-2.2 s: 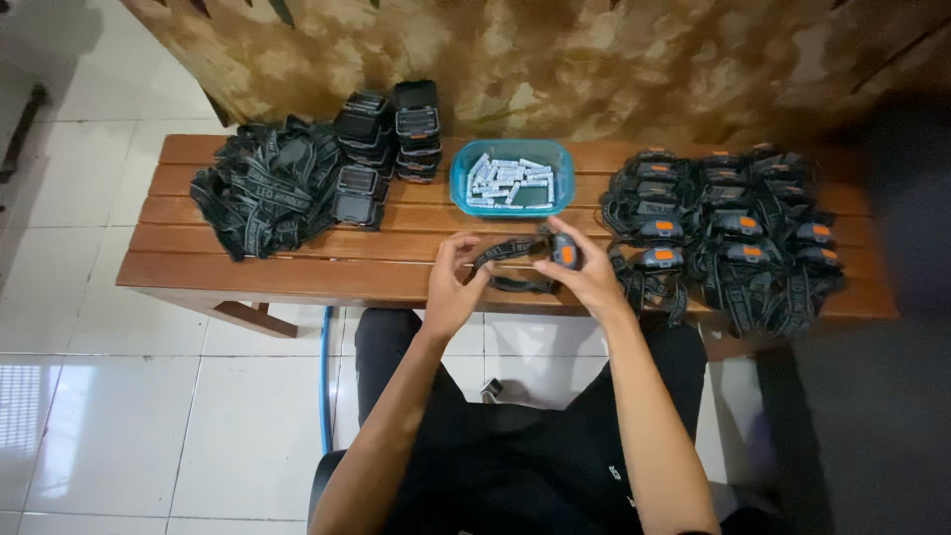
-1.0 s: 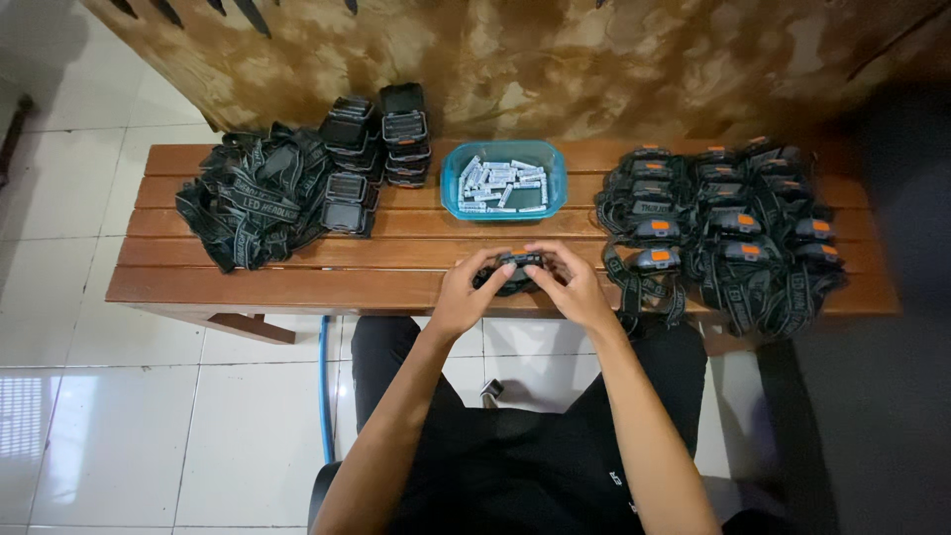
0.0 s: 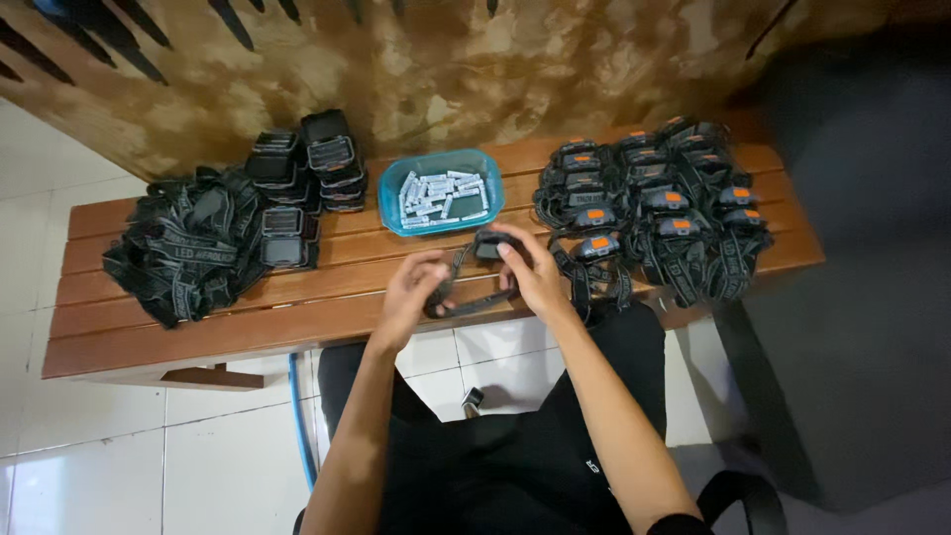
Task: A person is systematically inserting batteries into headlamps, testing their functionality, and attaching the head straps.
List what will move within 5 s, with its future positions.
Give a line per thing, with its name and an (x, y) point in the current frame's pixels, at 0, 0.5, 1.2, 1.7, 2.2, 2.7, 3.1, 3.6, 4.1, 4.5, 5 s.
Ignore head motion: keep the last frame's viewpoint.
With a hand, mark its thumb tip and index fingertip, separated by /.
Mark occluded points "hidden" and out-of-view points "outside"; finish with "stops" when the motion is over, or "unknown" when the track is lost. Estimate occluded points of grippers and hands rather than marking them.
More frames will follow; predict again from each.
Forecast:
headlamp with orange button and strap: (496, 247) (470, 266) (472, 270) (469, 269) (469, 268) (467, 267) (467, 268) (472, 269) (556, 245) outside (858, 140)
left hand: (442, 271)/(441, 254) (467, 276)/(463, 253) (472, 279)/(458, 260) (471, 278)/(455, 256) (469, 279)/(452, 256) (470, 279)/(455, 258) (470, 280)/(455, 256) (468, 282)/(451, 259) (451, 276)/(445, 257) (442, 270)/(445, 266) (444, 265)/(445, 265)
right hand: (500, 242)/(491, 223) (466, 284)/(465, 253) (471, 276)/(467, 259) (470, 278)/(467, 259) (472, 279)/(470, 260) (472, 276)/(467, 259) (471, 278)/(465, 260) (472, 285)/(472, 244) (536, 273)/(555, 221) (927, 204)/outside (820, 139)/(847, 112)

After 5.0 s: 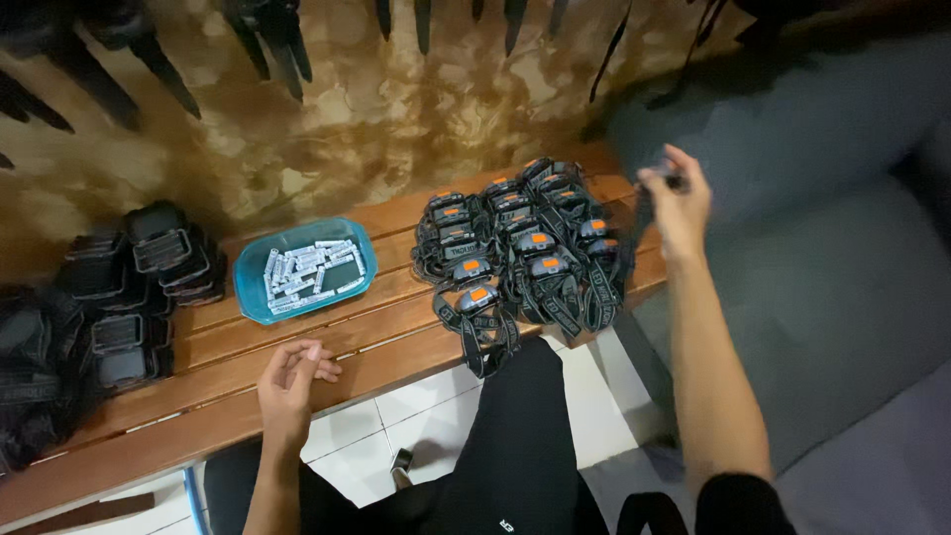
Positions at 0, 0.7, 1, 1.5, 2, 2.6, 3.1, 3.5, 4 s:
headlamp with orange button and strap: (667, 180) (600, 162) (596, 162) (594, 165) (592, 167) (548, 203) stops
left hand: (317, 349)/(321, 346) (317, 354)/(320, 350) (315, 351)/(320, 348) (315, 351)/(321, 348) (315, 351)/(321, 352) (303, 338)/(305, 334) (259, 364)/(257, 359) (144, 376)/(61, 395) (159, 296)/(71, 299)
right hand: (646, 175)/(662, 150) (574, 166)/(608, 156) (609, 155)/(623, 148) (627, 198)/(611, 188) (637, 199)/(626, 190) (582, 200)/(574, 197) (350, 340)/(341, 339) (368, 326)/(362, 323) (373, 326)/(363, 321)

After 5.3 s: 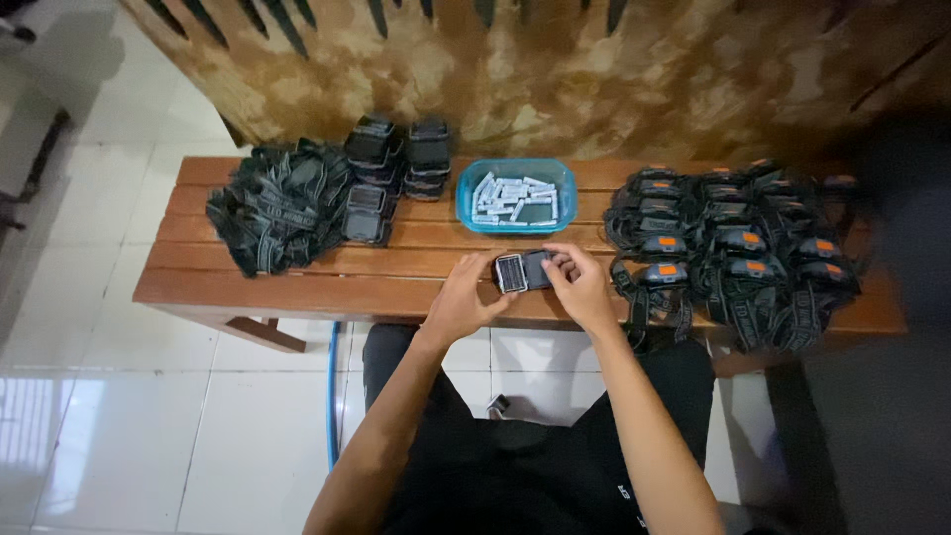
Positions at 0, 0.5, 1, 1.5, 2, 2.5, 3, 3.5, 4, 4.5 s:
left hand: (516, 298)/(509, 251) (499, 281)/(496, 244) (500, 280)/(501, 249) (511, 279)/(483, 278) (529, 311)/(501, 249) (518, 300)/(504, 264) (514, 297)/(501, 266) (514, 297)/(503, 265) (516, 294)/(506, 259) (535, 294)/(497, 259)
right hand: (546, 265)/(545, 247) (540, 270)/(543, 263) (528, 283)/(531, 260) (547, 264)/(553, 243) (535, 271)/(539, 256) (558, 253)/(555, 251) (523, 211)/(520, 206) (523, 216)/(527, 211) (562, 256)/(565, 231) (557, 262)/(564, 244)

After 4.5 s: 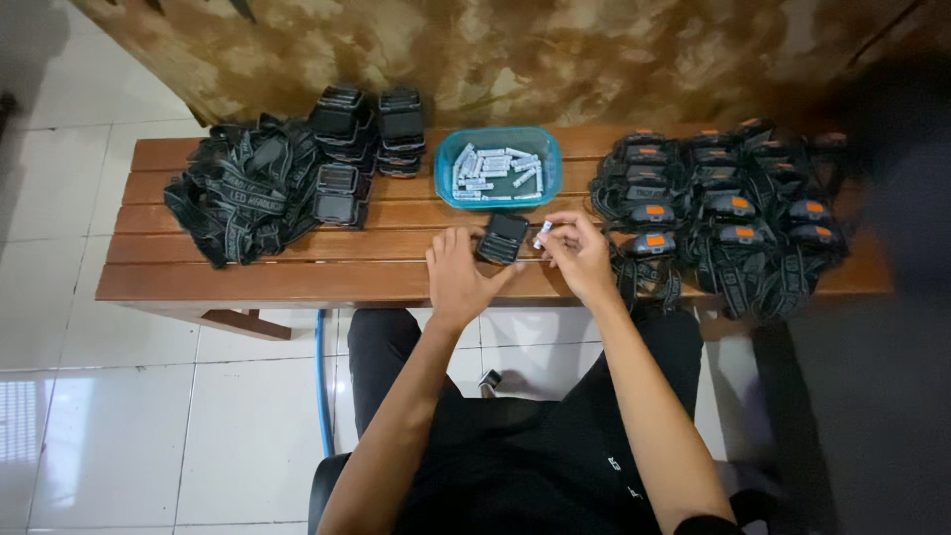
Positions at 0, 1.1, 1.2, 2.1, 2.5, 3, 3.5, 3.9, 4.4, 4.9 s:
open black headlamp body: (502, 239) (492, 243) (490, 243) (502, 236) (501, 234) (502, 240) (496, 229) (495, 238) (492, 238) (477, 237)
white AAA battery: (542, 233) (503, 235) (499, 233) (499, 233) (499, 236) (499, 246) (494, 238) (498, 245) (497, 245) (486, 245)
left hand: (520, 272)/(479, 237) (504, 270)/(499, 216) (505, 267)/(499, 216) (502, 265)/(500, 216) (504, 265)/(496, 220) (491, 244)/(488, 232) (489, 251)/(478, 226) (489, 244)/(475, 239) (488, 242)/(469, 233) (482, 240)/(470, 235)
right hand: (542, 237)/(548, 218) (501, 237)/(500, 220) (500, 238)/(497, 223) (500, 242)/(497, 229) (502, 244)/(496, 233) (524, 234)/(525, 213) (498, 257)/(506, 236) (505, 248)/(509, 246) (501, 255)/(507, 247) (515, 246)/(513, 238)

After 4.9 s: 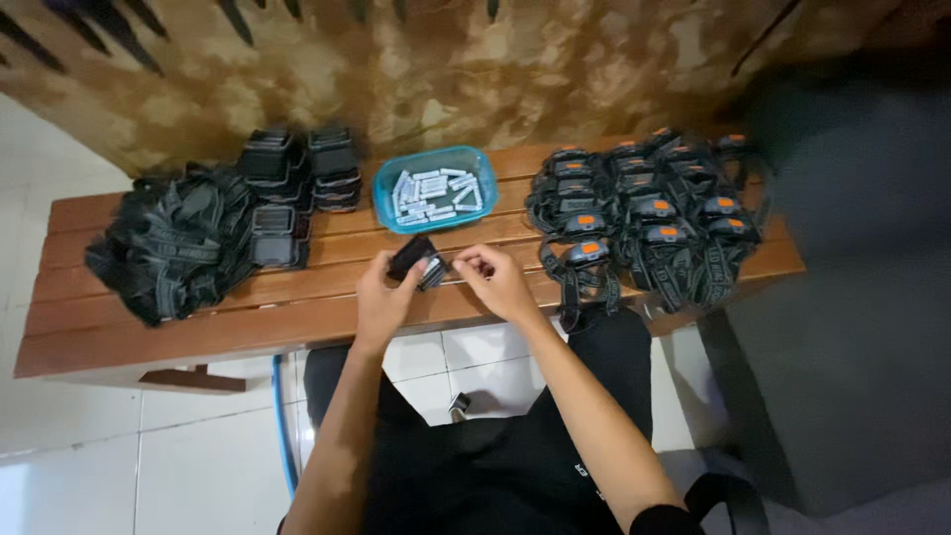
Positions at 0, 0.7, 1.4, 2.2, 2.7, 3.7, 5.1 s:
white AAA battery: hidden hidden (440, 189) (468, 264) (439, 280) (436, 283) (440, 289)
left hand: (425, 265)/(412, 261) (415, 268)/(394, 261) (417, 269)/(396, 261) (435, 275)/(408, 277) (436, 274)/(408, 279) (429, 274)/(404, 279) (434, 271)/(424, 266)
right hand: (457, 267)/(455, 260) (449, 187)/(445, 183) (435, 194)/(433, 182) (470, 265)/(478, 250) (448, 278)/(448, 269) (448, 283)/(448, 280) (444, 277)/(450, 272)

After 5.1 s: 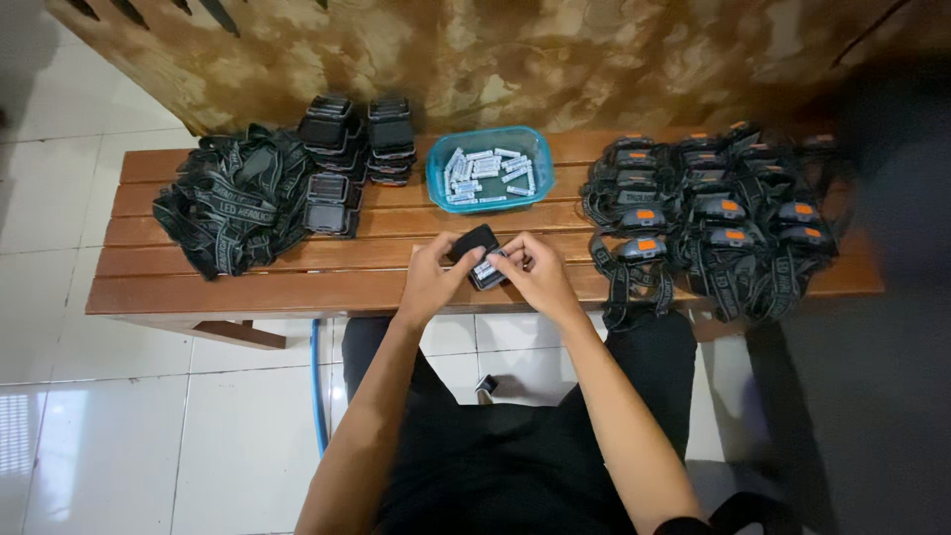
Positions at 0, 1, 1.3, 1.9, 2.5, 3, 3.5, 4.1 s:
white AAA battery: (487, 272) (489, 261) (491, 261) (502, 257) (492, 248) (505, 254) stops
white AAA battery: (517, 190) hidden hidden (543, 214) (547, 237) (523, 251) (511, 250) (512, 248)
left hand: (483, 254)/(474, 247) (474, 280)/(473, 234) (481, 286)/(484, 236) (502, 287)/(484, 227) (491, 276)/(475, 233) (513, 284)/(496, 237) stops
right hand: (492, 260)/(499, 256) (515, 177)/(513, 177) (508, 182)/(510, 180) (553, 203)/(556, 197) (553, 233)/(564, 235) (526, 260)/(531, 253) (521, 262)/(517, 256) (520, 260)/(515, 244)

